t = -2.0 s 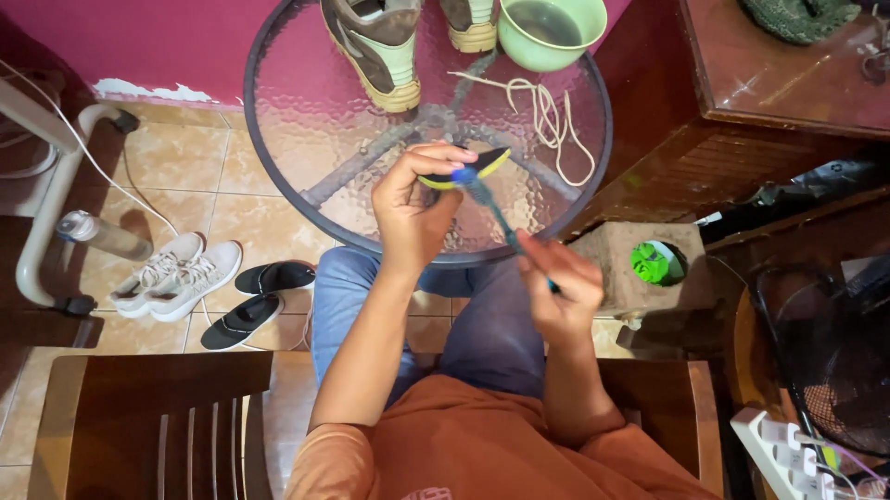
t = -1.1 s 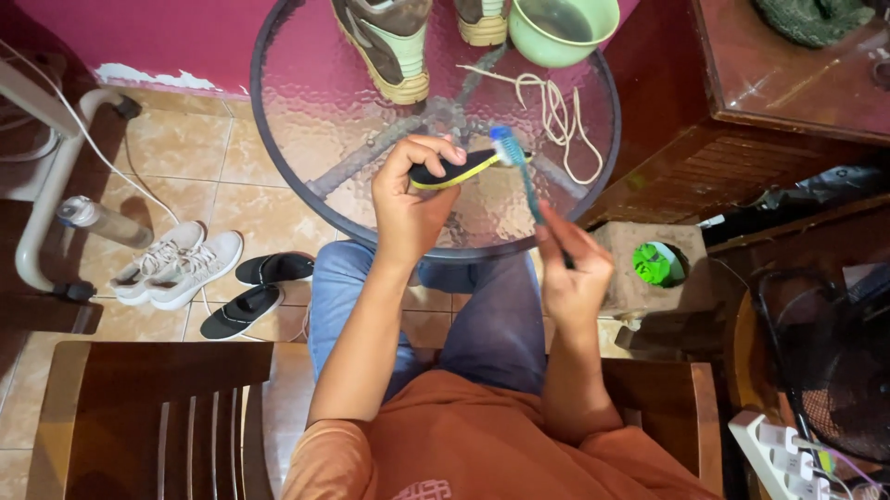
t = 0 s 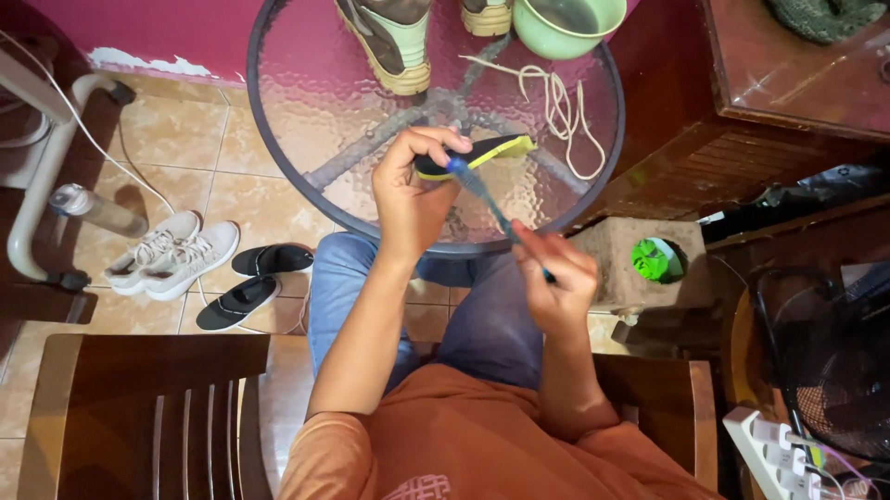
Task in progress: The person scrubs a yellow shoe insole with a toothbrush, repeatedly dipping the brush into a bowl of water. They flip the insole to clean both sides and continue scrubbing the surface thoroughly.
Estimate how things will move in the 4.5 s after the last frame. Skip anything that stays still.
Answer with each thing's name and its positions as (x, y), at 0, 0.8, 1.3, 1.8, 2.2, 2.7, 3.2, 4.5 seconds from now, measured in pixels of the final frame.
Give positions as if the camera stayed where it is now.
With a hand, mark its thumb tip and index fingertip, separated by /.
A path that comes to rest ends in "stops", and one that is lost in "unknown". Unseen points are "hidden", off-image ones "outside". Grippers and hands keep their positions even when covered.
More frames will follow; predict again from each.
yellow and black shoe insole: (476, 154) (468, 165) (466, 162) (468, 163) (468, 162) (442, 156) (461, 185) (467, 149)
blue toothbrush: (498, 214) (494, 201) (488, 196) (482, 199) (453, 200) (509, 171) (504, 177) (470, 199)
left hand: (467, 163)/(445, 171) (428, 172)/(421, 172) (409, 177)/(405, 179) (408, 177)/(404, 180) (416, 174)/(409, 181) (386, 181)/(380, 180) (412, 211)/(415, 182) (433, 175)/(430, 175)
right hand: (512, 244)/(513, 229) (504, 232)/(503, 215) (499, 228)/(496, 211) (498, 232)/(494, 213) (471, 232)/(468, 215) (519, 207)/(520, 186) (513, 207)/(516, 187) (484, 228)/(481, 209)

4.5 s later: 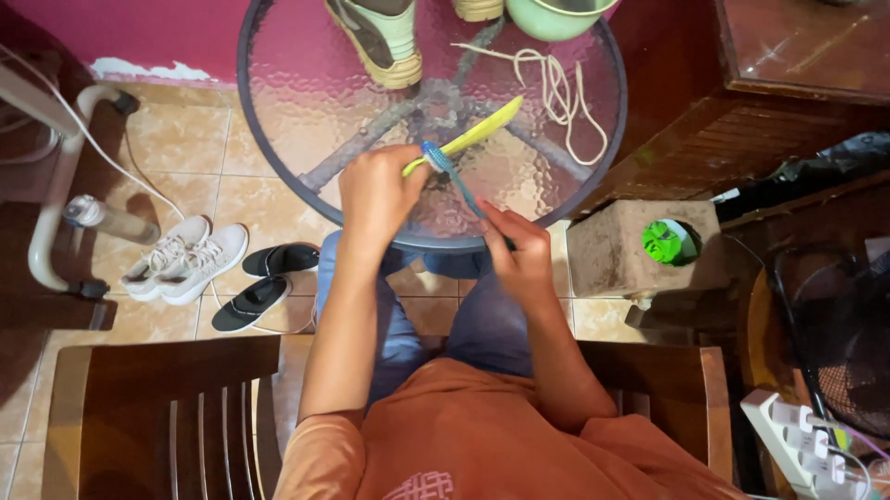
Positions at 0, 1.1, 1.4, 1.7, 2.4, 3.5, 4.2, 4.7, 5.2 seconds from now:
yellow and black shoe insole: (459, 142) (463, 154) (455, 151) (449, 148) (392, 143) (442, 140) (426, 152) (424, 148) (420, 148)
blue toothbrush: (464, 193) (539, 149) (544, 150) (557, 153) (573, 159) (572, 165) (528, 165) (430, 179) (443, 162)
left hand: (425, 170)/(423, 171) (416, 179)/(426, 168) (403, 177)/(411, 170) (397, 170)/(405, 164) (406, 189)/(411, 135) (387, 214)/(390, 202) (378, 182)/(360, 167) (405, 204)/(390, 185) (399, 205)/(390, 186)
right hand: (481, 222)/(476, 203) (550, 190)/(550, 169) (554, 192)/(556, 169) (562, 193)/(564, 172) (576, 201)/(583, 177) (575, 205)/(579, 184) (541, 200)/(541, 179) (454, 204)/(441, 190) (461, 198)/(459, 193)

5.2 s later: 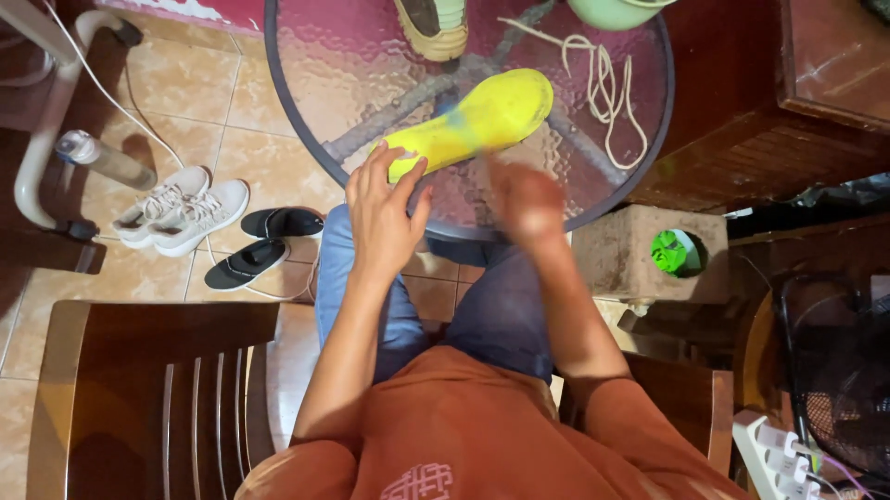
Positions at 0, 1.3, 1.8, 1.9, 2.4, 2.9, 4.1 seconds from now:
yellow and black shoe insole: (462, 129) (464, 115) (461, 113) (461, 112) (460, 118) (466, 112) (465, 104)
blue toothbrush: (478, 146) (489, 177) (467, 204) (499, 163) (478, 168) (452, 202) (427, 160)
left hand: (431, 188)/(424, 166) (418, 173)/(425, 151) (413, 174)/(421, 145) (408, 175)/(410, 135) (410, 184)/(392, 137) (395, 180)/(387, 132) (497, 178)/(481, 126)
right hand: (492, 186)/(490, 181) (511, 210)/(510, 218) (483, 220)/(481, 221) (513, 196)/(512, 200) (496, 197)/(494, 191) (474, 223)/(470, 215) (447, 171)/(442, 163)

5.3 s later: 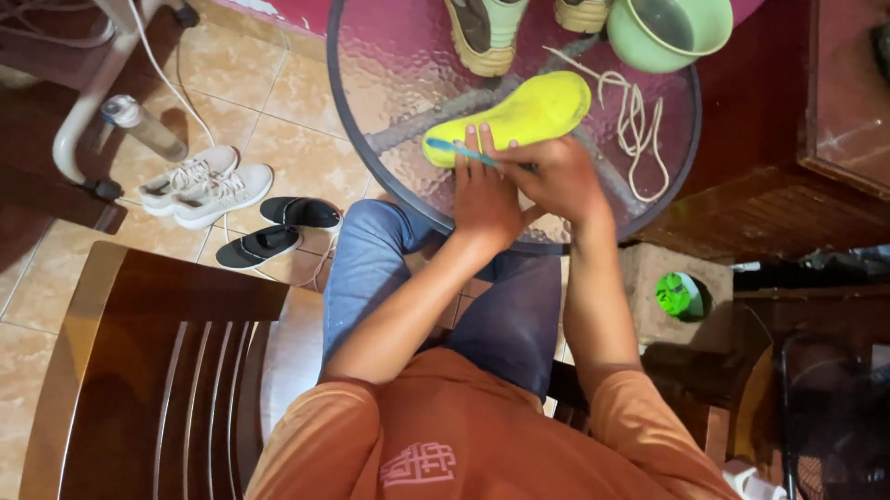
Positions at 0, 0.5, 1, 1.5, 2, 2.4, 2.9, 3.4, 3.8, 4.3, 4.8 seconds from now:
yellow and black shoe insole: (506, 124) (507, 120) (505, 118) (506, 122) (506, 120) (506, 121) (508, 124) (511, 124) (510, 121) (511, 123) (481, 121)
blue toothbrush: (477, 156) (475, 145) (482, 133) (477, 157) (489, 140) (479, 158) (559, 137) (482, 185) (521, 174) (507, 180) (535, 170)
left hand: (551, 211)/(510, 143) (551, 210)/(508, 149) (549, 209)/(504, 150) (551, 209)/(510, 146) (548, 208)/(508, 153) (550, 209)/(511, 144) (439, 158)/(440, 138) (430, 149)/(443, 145) (428, 150)/(440, 144) (465, 162)/(471, 147) (468, 170)/(473, 149)
right hand: (505, 169)/(497, 158) (498, 161)/(488, 149) (499, 149)/(486, 135) (502, 171)/(495, 158) (508, 155)/(500, 142) (503, 169)/(494, 157) (575, 169)/(567, 145) (510, 202)/(497, 187) (542, 197)/(534, 179) (529, 209)/(521, 199) (553, 199)/(546, 183)

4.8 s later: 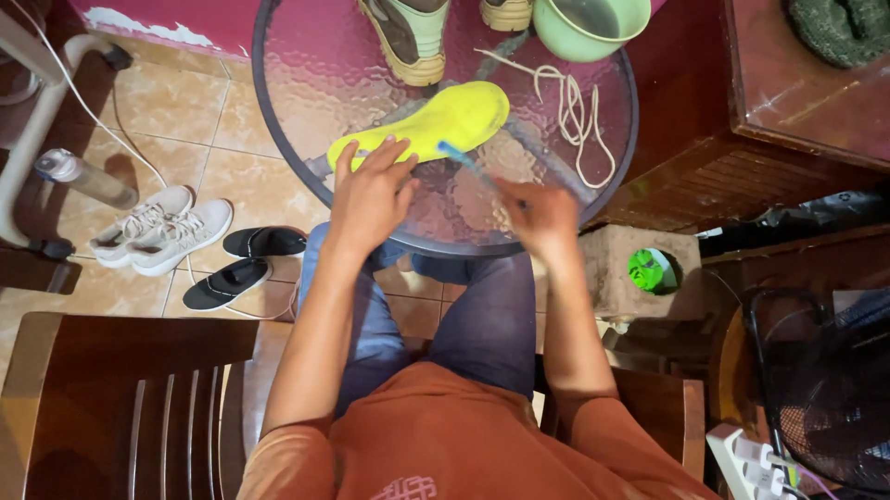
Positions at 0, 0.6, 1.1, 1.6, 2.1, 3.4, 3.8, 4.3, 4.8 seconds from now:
blue toothbrush: (481, 174) (496, 158) (517, 134) (527, 136) (520, 150) (525, 120) (531, 114) (527, 131) (498, 123)
left hand: (415, 182)/(417, 161) (464, 189)/(448, 149) stops
right hand: (503, 200)/(493, 186) (508, 180)/(504, 173) (529, 160)/(524, 148) (543, 168)/(535, 146) (539, 174)/(532, 172) (535, 140)/(529, 132) (542, 136)/(536, 126) (540, 150)/(535, 136) (512, 150)/(510, 148)

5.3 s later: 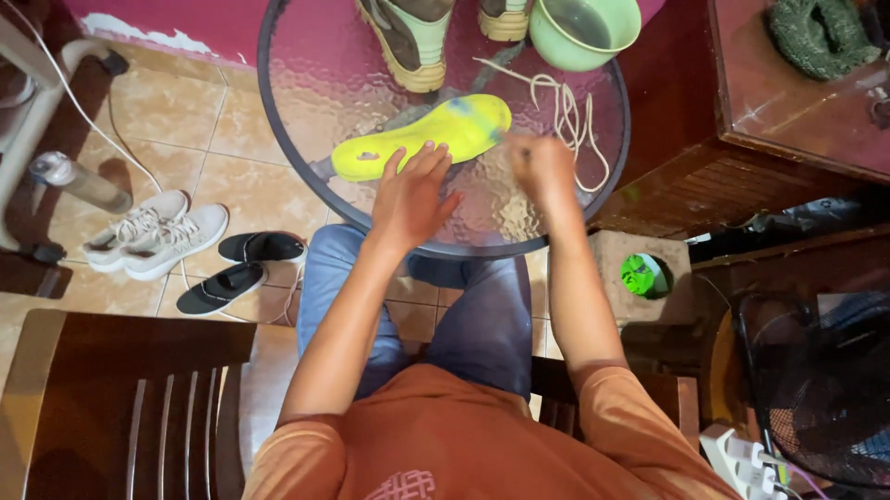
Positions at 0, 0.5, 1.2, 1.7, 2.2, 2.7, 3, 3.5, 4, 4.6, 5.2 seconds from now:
yellow and black shoe insole: (423, 140) (421, 138) (434, 132) stops
blue toothbrush: (489, 131) (517, 131) (473, 148) (449, 175) (538, 137) (519, 153) (521, 149) (519, 127) (510, 125) (482, 124) (621, 35)
left hand: (460, 195)/(449, 159) (459, 196)/(448, 157) (417, 195)/(400, 162) (417, 194)/(400, 164) (417, 195)/(402, 164) (416, 195)/(402, 164) (417, 194)/(403, 165) (418, 195)/(405, 167) (415, 194)/(405, 166) (416, 194)/(404, 165) (409, 191)/(404, 161)
right hand: (506, 150)/(502, 149) (533, 152)/(523, 135) (491, 172)/(489, 170) (472, 197)/(465, 189) (548, 163)/(546, 146) (534, 173)/(530, 165) (535, 171)/(531, 162) (533, 152)/(529, 135) (527, 143)/(521, 140) (503, 147)/(490, 136) (635, 59)/(633, 55)

